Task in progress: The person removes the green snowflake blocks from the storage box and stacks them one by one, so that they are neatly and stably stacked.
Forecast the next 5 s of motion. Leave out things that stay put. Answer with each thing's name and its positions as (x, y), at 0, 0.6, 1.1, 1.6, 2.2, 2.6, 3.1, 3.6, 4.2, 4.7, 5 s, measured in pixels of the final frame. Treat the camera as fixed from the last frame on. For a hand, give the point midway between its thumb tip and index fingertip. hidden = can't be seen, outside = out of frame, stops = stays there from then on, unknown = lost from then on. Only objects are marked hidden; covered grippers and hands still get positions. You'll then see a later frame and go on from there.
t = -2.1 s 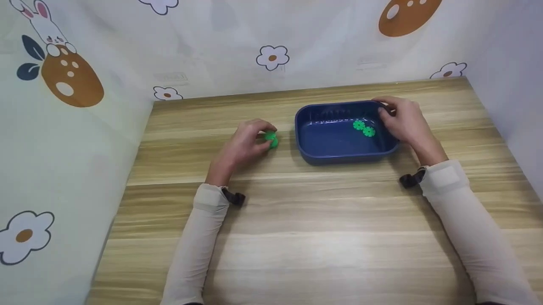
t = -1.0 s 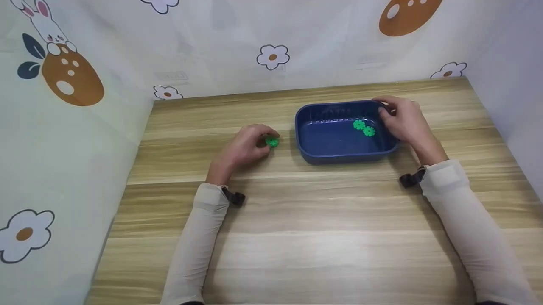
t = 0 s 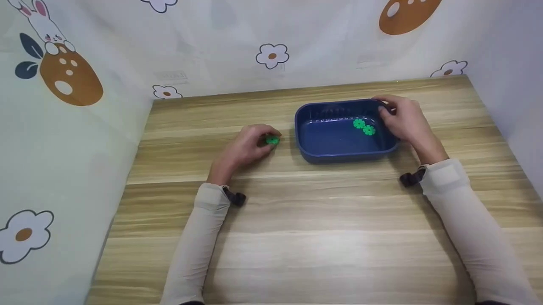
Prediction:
left hand: (274, 145) (275, 145) (274, 145) (275, 134) (299, 122) (337, 126) (355, 125) (361, 130) (357, 135) (354, 136) (354, 138)

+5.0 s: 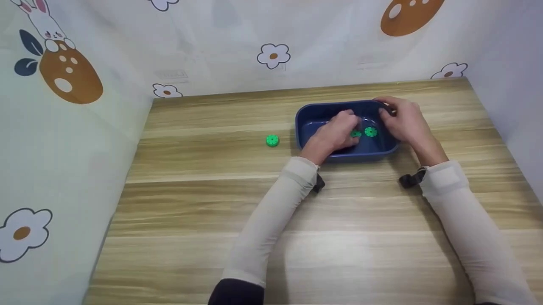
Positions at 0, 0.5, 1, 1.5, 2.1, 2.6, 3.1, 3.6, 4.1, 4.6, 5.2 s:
green snowflake block: (356, 134) (356, 135) (356, 135) (357, 134) (355, 133) (344, 132) (326, 126) (295, 122) (274, 125) (272, 134) (272, 138)
left hand: (354, 138) (354, 140) (355, 139) (357, 138) (358, 138) (348, 136) (329, 131) (295, 127) (274, 130) (272, 137) (272, 142)

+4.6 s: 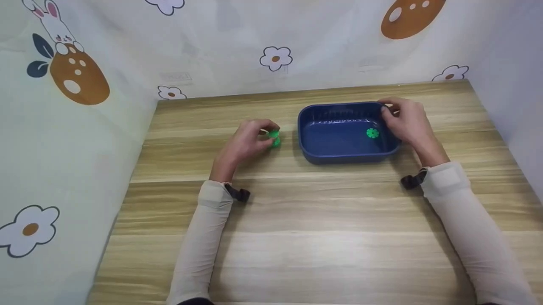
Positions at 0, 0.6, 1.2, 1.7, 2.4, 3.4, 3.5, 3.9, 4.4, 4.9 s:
left hand: (274, 138) (274, 143) (275, 144) (275, 145) (275, 144) (306, 130) (316, 132) (349, 142) (376, 143) (374, 143)

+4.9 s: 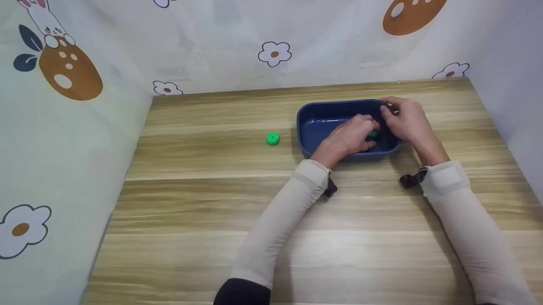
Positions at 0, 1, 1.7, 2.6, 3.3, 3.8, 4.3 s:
green snowflake block: (372, 134) (367, 136) (365, 136) (364, 135) (365, 131) (348, 123) (321, 114)
left hand: (374, 142) (368, 139) (367, 140) (363, 139) (368, 134) (355, 126) (324, 118)

